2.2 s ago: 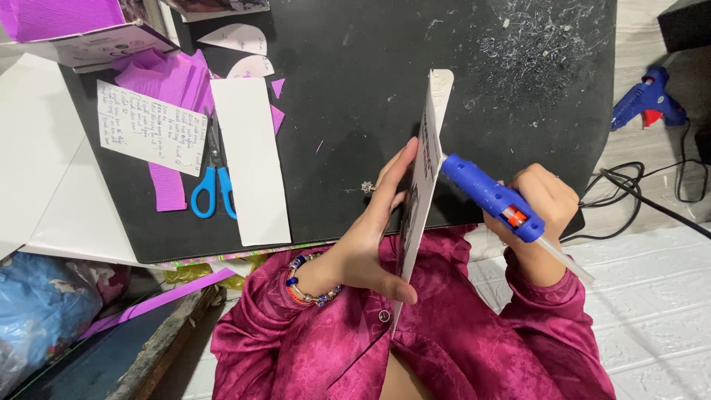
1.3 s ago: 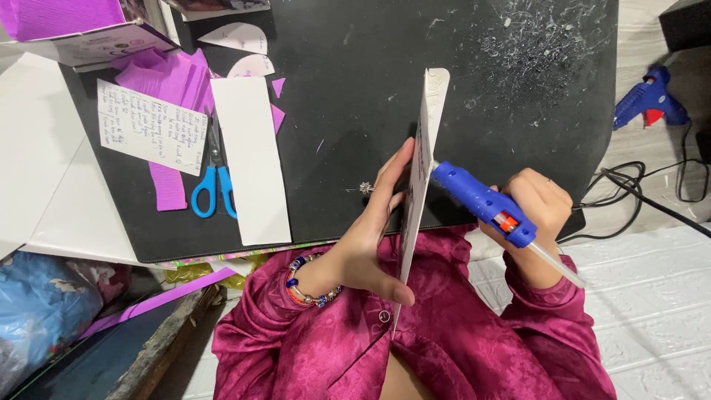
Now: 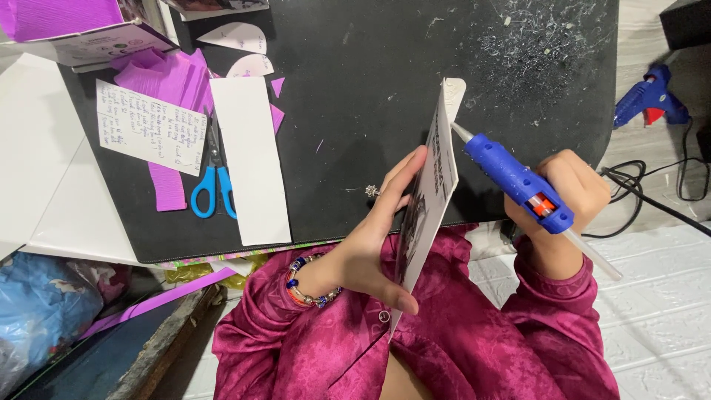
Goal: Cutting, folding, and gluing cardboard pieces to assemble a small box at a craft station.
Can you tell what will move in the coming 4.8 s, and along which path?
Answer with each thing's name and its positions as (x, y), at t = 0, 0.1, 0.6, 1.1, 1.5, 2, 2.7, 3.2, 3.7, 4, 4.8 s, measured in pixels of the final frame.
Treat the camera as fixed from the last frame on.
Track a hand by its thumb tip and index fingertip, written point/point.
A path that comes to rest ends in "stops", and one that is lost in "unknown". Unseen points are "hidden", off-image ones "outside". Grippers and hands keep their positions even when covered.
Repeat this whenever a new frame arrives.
blue hot glue gun: (517, 183) (517, 183) (527, 189) (530, 178) (525, 176) (525, 174) (519, 176) (517, 180) (501, 196) (495, 202) (507, 201)
white cardboard panel with flap: (429, 198) (429, 198) (422, 195) (423, 194) (425, 196) (424, 196) (419, 197) stops
left hand: (411, 307)/(423, 153) (411, 307)/(423, 153) (410, 298)/(413, 146) (411, 297)/(416, 146) (409, 301)/(417, 148) (410, 303)/(417, 150) (403, 303)/(412, 151) stops
right hand: (535, 164)/(540, 190) (536, 164)/(545, 193) (515, 168)/(526, 178) (513, 156)/(524, 176) (514, 148)/(525, 175) (516, 147)/(526, 174) (511, 152)/(524, 178) (501, 153)/(520, 185) (493, 172)/(510, 192) (493, 175)/(507, 196) (508, 173)/(519, 199)

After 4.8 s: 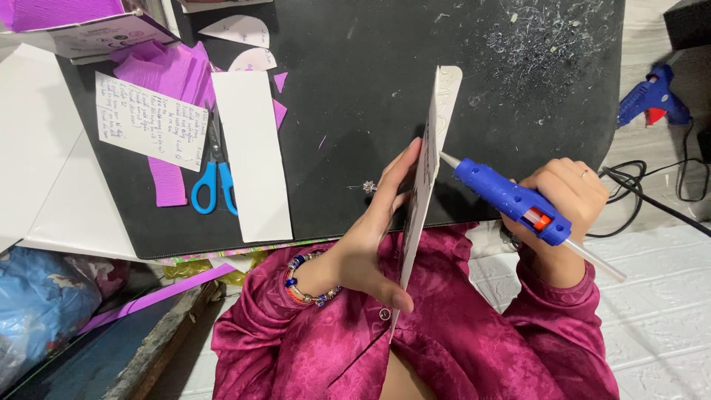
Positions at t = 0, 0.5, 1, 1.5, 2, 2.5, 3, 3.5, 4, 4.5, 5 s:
blue hot glue gun: (511, 201) (499, 208) (493, 210) (506, 207) (497, 213) (490, 216) (496, 216) (500, 215) (485, 221) (494, 219) (492, 220)
right hand: (513, 173)/(524, 199) (498, 184)/(512, 204) (494, 189)/(509, 208) (506, 181)/(520, 204) (497, 190)/(513, 209) (495, 190)/(507, 214) (501, 189)/(514, 214) (508, 188)/(520, 216) (492, 194)/(505, 219) (499, 189)/(513, 218) (499, 192)/(514, 219)

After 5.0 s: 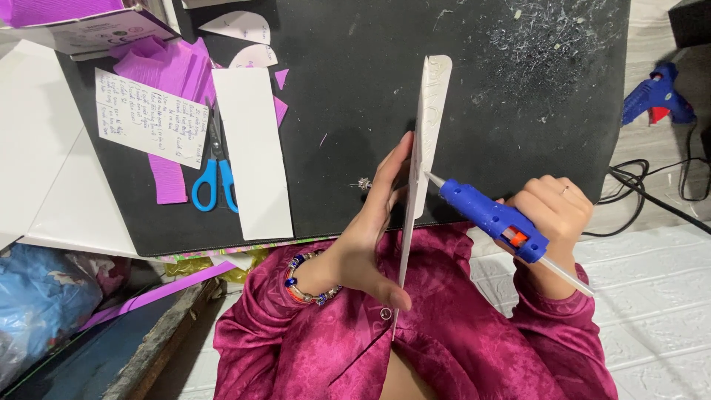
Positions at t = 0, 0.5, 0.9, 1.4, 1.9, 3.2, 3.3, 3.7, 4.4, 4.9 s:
blue hot glue gun: (493, 219) (484, 223) (480, 223) (493, 220) (492, 221) (483, 227) (483, 227) (483, 226) (494, 222) (488, 236)
right hand: (501, 191)/(515, 218) (490, 195)/(509, 220) (486, 194)/(507, 221) (500, 192)/(518, 220) (499, 193)/(519, 221) (480, 197)/(495, 219) (480, 196)/(497, 220) (483, 199)/(501, 221) (496, 196)/(512, 219) (489, 206)/(507, 229)

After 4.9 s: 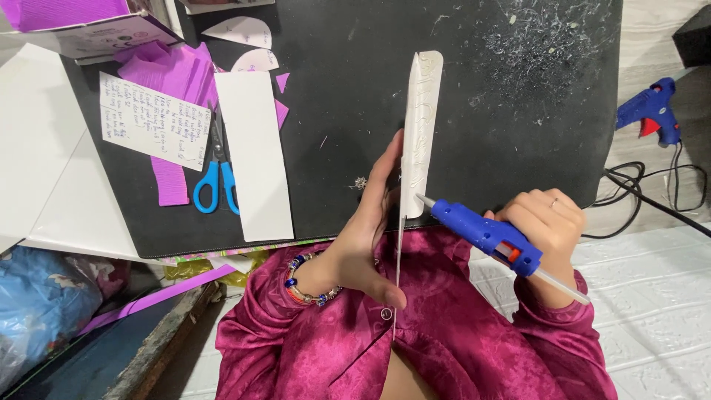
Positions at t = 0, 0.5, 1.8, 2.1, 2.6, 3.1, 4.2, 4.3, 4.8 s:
blue hot glue gun: (485, 236) (483, 231) (476, 237) (481, 236) (481, 246) (473, 240) (473, 243) (472, 241) (475, 235)
white cardboard panel with flap: (407, 187) (405, 187) (402, 186) (401, 186) (398, 183) (400, 183) (392, 180) stops
left hand: (397, 304)/(400, 136) (394, 304)/(398, 138) (390, 307)/(395, 139) (392, 306)/(393, 140) (391, 304)/(389, 140) (390, 306)/(391, 137) (389, 306)/(384, 142) stops
right hand: (486, 206)/(504, 229) (489, 199)/(508, 229) (479, 205)/(516, 241) (494, 200)/(517, 235) (477, 208)/(521, 251) (463, 215)/(514, 245) (473, 210)/(498, 236) (472, 210)/(500, 235) (479, 204)/(513, 235)

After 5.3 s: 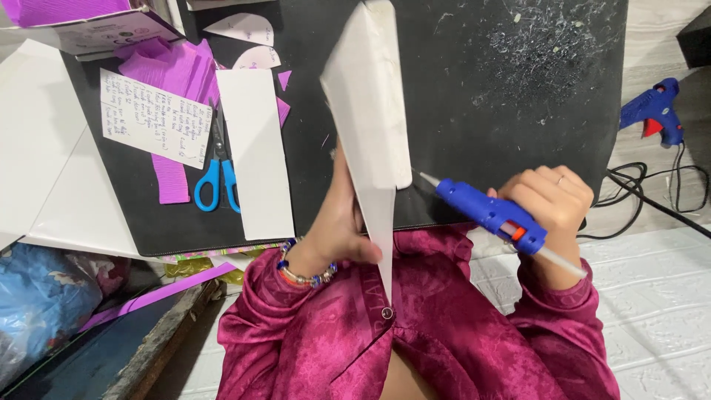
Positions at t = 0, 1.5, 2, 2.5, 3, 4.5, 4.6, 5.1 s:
blue hot glue gun: (490, 214) (451, 157) (449, 164) (453, 162) (455, 164) (629, 84) (622, 74) (560, 80)
white cardboard panel with flap: (369, 139) (360, 88) (358, 87) (359, 89) hidden (325, 168) (335, 169) (352, 189)
left hand: (371, 254)/(357, 124) (375, 184)/(331, 47) stops
right hand: (490, 182)/(511, 209) (463, 133)/(480, 160) (456, 137)/(470, 161) (465, 135)/(485, 164) (469, 136)/(486, 166) (589, 111)/(641, 82) (589, 110)/(640, 69) (483, 192)/(448, 169)

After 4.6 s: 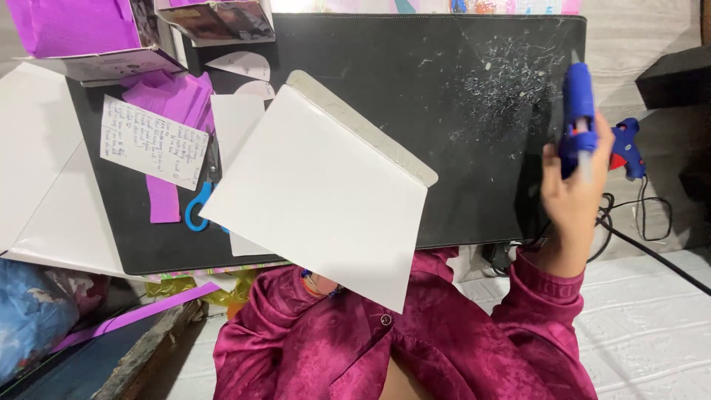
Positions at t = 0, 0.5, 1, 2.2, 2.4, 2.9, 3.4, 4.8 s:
blue hot glue gun: (578, 117) (526, 119) stops
white cardboard panel with flap: (323, 193) (338, 211) (382, 211) (362, 202) stops
long white cardboard strip with printed back: (235, 124) (235, 124) (235, 124) (360, 201) (362, 181) (363, 164) (362, 156) (350, 197)
left hand: (340, 208)/(302, 106) (281, 275)/(249, 163) (228, 210)/(174, 185) (286, 193)/(295, 186) (289, 177)/(295, 169) (285, 165)/(291, 159) (288, 160)/(292, 156) (304, 218)/(278, 178)
right hand: (551, 147)/(591, 114) (459, 217)/(428, 196) (449, 209)/(446, 176) (444, 200)/(437, 205) (438, 179)/(435, 187) (435, 160)/(432, 168) (435, 155)/(434, 162) (432, 189)/(420, 194)

